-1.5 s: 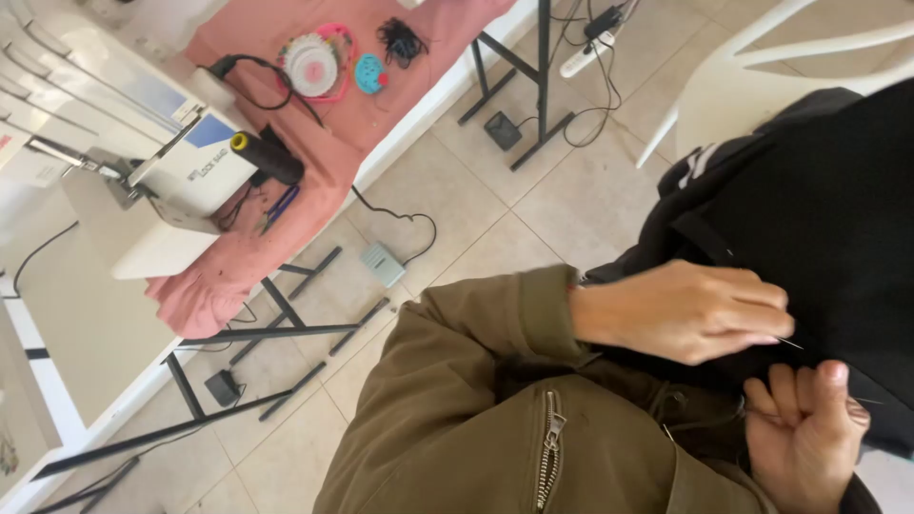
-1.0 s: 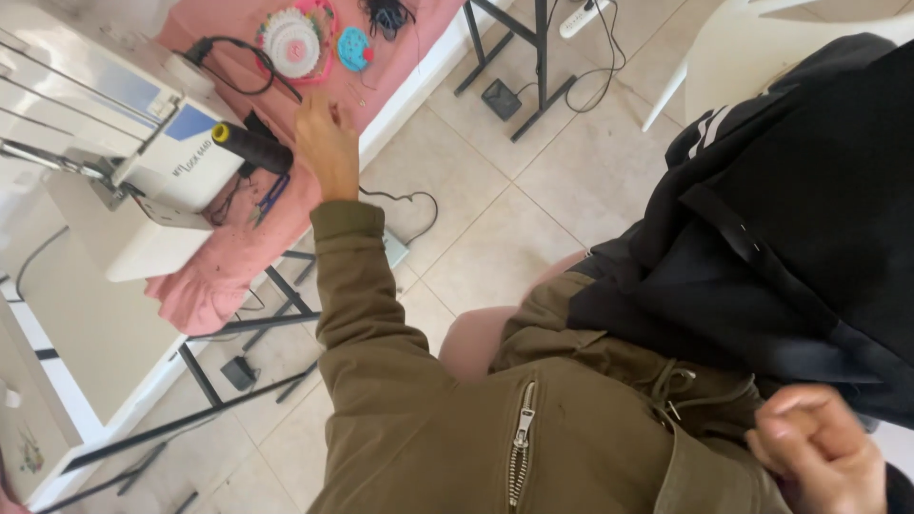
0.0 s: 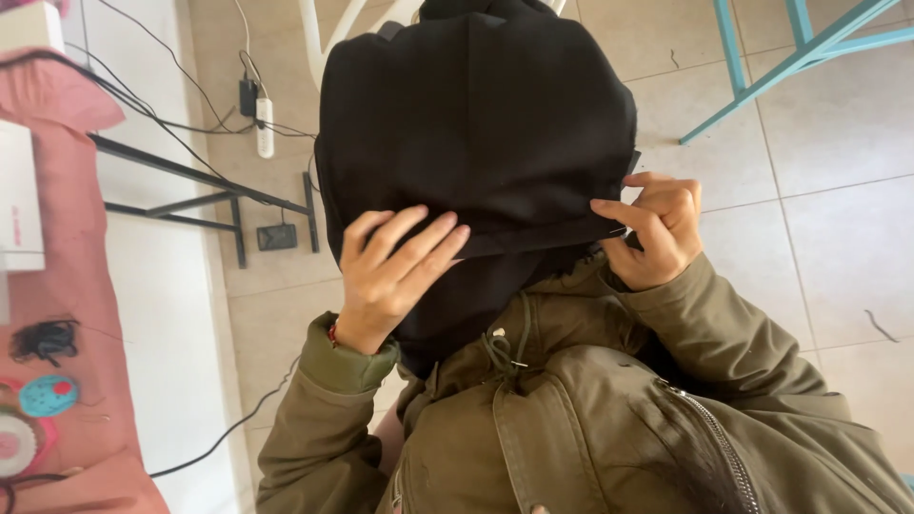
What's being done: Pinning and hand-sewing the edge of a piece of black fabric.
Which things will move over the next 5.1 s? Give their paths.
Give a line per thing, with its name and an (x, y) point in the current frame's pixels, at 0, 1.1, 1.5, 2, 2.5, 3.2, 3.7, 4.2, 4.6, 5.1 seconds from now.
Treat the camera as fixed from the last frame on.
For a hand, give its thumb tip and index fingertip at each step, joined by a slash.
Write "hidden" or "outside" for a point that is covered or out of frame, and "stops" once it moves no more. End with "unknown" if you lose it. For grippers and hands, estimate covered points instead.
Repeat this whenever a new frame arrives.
sewing needle with black thread: (618, 233) hidden hidden hidden hidden hidden hidden (637, 241) (629, 243) hidden
left hand: (453, 244)/(463, 228) (437, 133)/(436, 137) (451, 76)/(446, 87) (455, 85)/(451, 88) (444, 139)/(443, 124) (438, 53)/(443, 45) (439, 82)/(444, 79) (354, 245)/(393, 243) (478, 330)/(472, 288) (479, 355)/(498, 311)
right hand: (613, 224)/(595, 204) (596, 218)/(587, 214) (584, 213)/(583, 193) (602, 206)/(605, 208) (602, 207)/(599, 202) (602, 214)/(593, 212) (590, 220)/(587, 207) (614, 214)/(623, 217) (607, 223)/(622, 230) (664, 247)/(690, 219)

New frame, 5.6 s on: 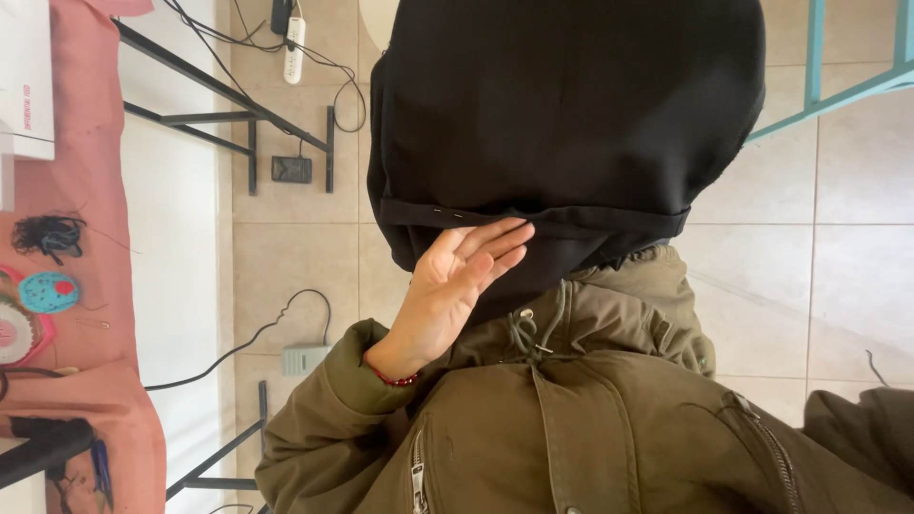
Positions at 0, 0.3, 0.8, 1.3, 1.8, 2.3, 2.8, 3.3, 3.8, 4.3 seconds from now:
black fabric: (557, 126) (562, 121) (561, 128) (562, 125) (568, 128) (573, 140) (578, 146) (588, 141) (558, 162) (537, 158)
sewing needle with black thread: hidden hidden (528, 287) (540, 248) (582, 234) (579, 240) (585, 240) (635, 241) (682, 242) (726, 243)
left hand: (487, 255)/(501, 218) (480, 222)/(468, 258) (484, 219)/(491, 227) (491, 221)/(500, 215) (528, 239)/(516, 208) (519, 265)/(528, 241) (457, 284)/(454, 253) (519, 252)/(532, 236) (509, 285)/(514, 259) (536, 294)/(537, 251)
right hand: (813, 244)/(848, 223) (689, 232)/(706, 215) (558, 281)/(549, 266) (556, 231)/(556, 231) (591, 205)/(603, 214) (594, 210)/(599, 219) (597, 208)/(607, 221) (620, 214)/(625, 225) (658, 326)/(651, 324) (700, 257)/(689, 229)

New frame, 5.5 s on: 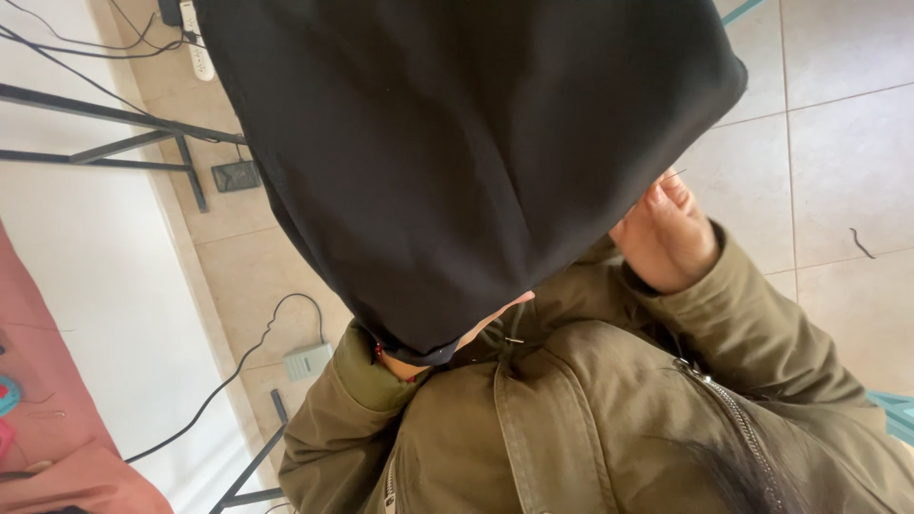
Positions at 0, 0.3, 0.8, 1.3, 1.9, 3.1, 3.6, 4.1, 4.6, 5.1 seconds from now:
black fabric: (471, 157) (473, 155) (475, 158) (477, 161) (477, 160) (477, 138) (456, 143) (464, 144) stops
sewing needle with black thread: (677, 173) (637, 211) (555, 289) (554, 289) (567, 280) (680, 156) (641, 183) (604, 209) (568, 235) (569, 236)
left hand: (464, 262)/(456, 225) (446, 258)/(439, 227) (444, 235)/(440, 206) (477, 243)/(476, 208) (544, 287)/(548, 244) (401, 243)/(397, 215) (457, 269)/(466, 243) (473, 281)/(479, 265) (476, 275)/(471, 257) (515, 262)/(518, 244)
right hand: (667, 186)/(643, 164) (750, 224)/(740, 218) (582, 280)/(575, 276) (581, 278)/(572, 273) (605, 279)/(597, 278) (653, 170)/(656, 164) (667, 191)/(671, 179) (729, 315)/(737, 321) (566, 207)/(576, 207) (565, 209)/(577, 206)

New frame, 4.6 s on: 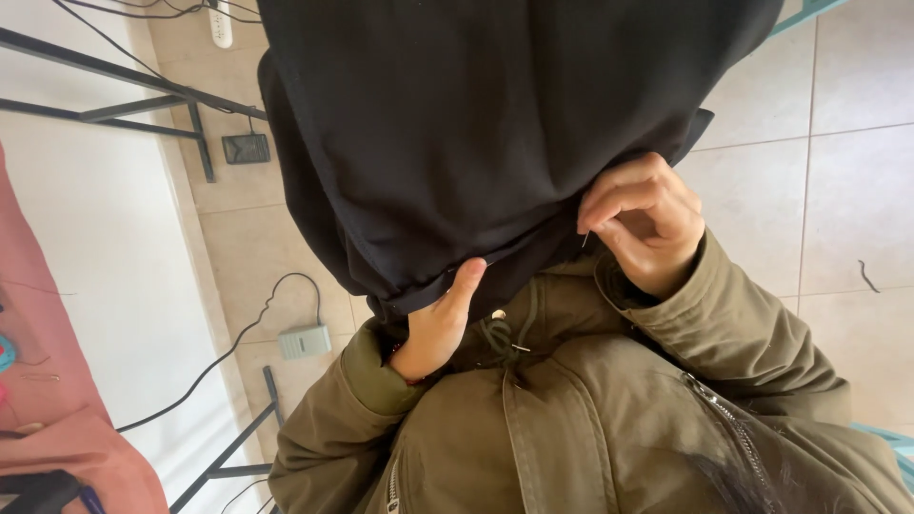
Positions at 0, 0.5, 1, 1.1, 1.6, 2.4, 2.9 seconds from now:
black fabric: (493, 136) (490, 137) (483, 140) (486, 140) (485, 141) (493, 159) (490, 158)
sewing needle with black thread: (586, 238) (587, 240) (568, 234) (571, 234) (569, 233) (587, 280) (589, 269)
left hand: (486, 272)/(482, 253) (526, 262)/(531, 244) (518, 264)/(536, 238) (512, 266)/(534, 241) (498, 272)/(532, 238) (536, 300)/(557, 280) (565, 304)/(576, 277)
right hand: (586, 210)/(597, 211) (585, 212)/(598, 210) (578, 210)/(590, 212) (580, 209)/(591, 212) (579, 210)/(591, 210) (616, 259)/(619, 256) (624, 253)/(622, 253)

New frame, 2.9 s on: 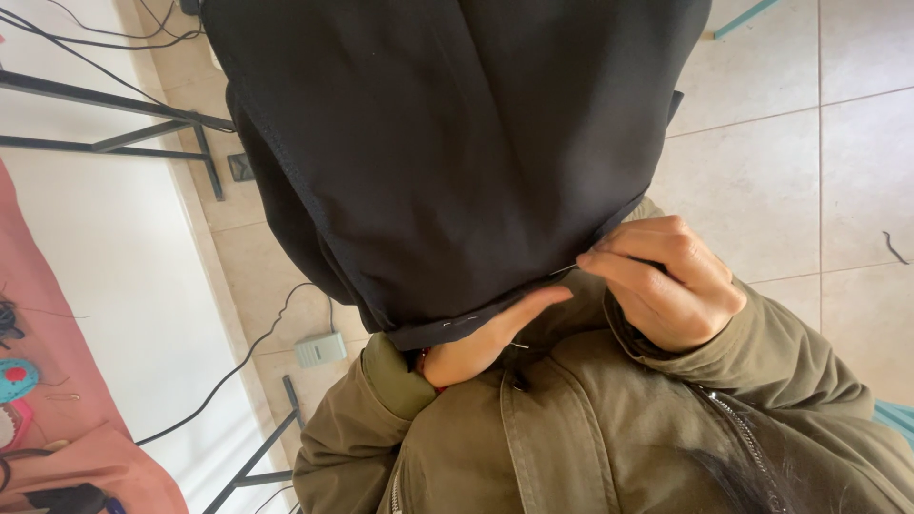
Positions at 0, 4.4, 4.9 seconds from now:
black fabric: (460, 164) (272, 216) (272, 216)
left hand: (548, 304)/(557, 276) (106, 432)/(129, 431) (90, 445)/(116, 440)

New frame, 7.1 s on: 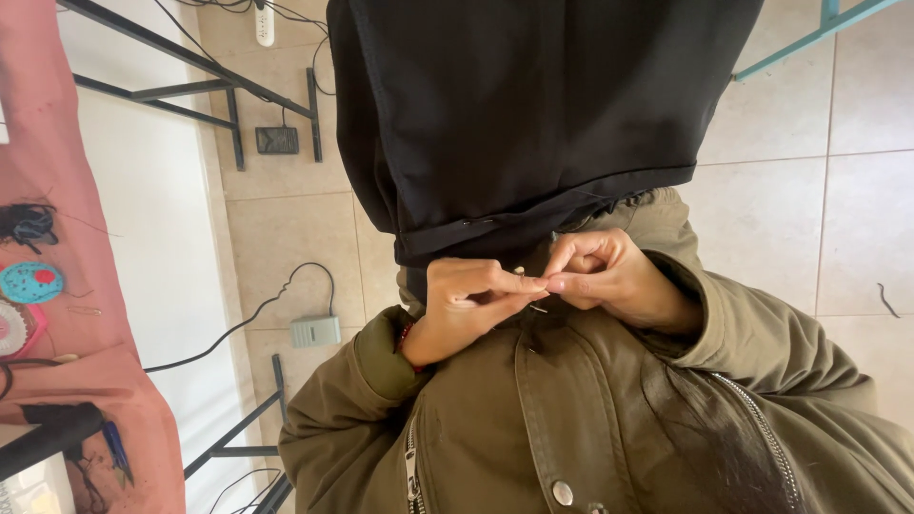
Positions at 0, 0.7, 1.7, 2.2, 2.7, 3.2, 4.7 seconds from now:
black fabric: (536, 114) (525, 121) (524, 126) (526, 124) (521, 131) (526, 133) (524, 140)
sewing needle with black thread: (554, 238) (608, 248) (581, 235) (578, 243) (584, 249) (590, 249) hidden
silver straight pin: (547, 284) (550, 228) (544, 218) (538, 224) (544, 239) (551, 242) (557, 253)
left hand: (536, 293)/(535, 285) (489, 276)/(477, 225) (489, 240)/(496, 229) (486, 226)/(499, 220) (499, 232)/(518, 247) (506, 233)/(519, 261) (515, 242)/(529, 270)
right hand: (556, 282)/(554, 288) (565, 227)/(577, 215) (550, 214)/(560, 207) (543, 228)/(555, 213) (548, 241)/(557, 223) (554, 241)/(563, 227) (565, 250)/(571, 233)

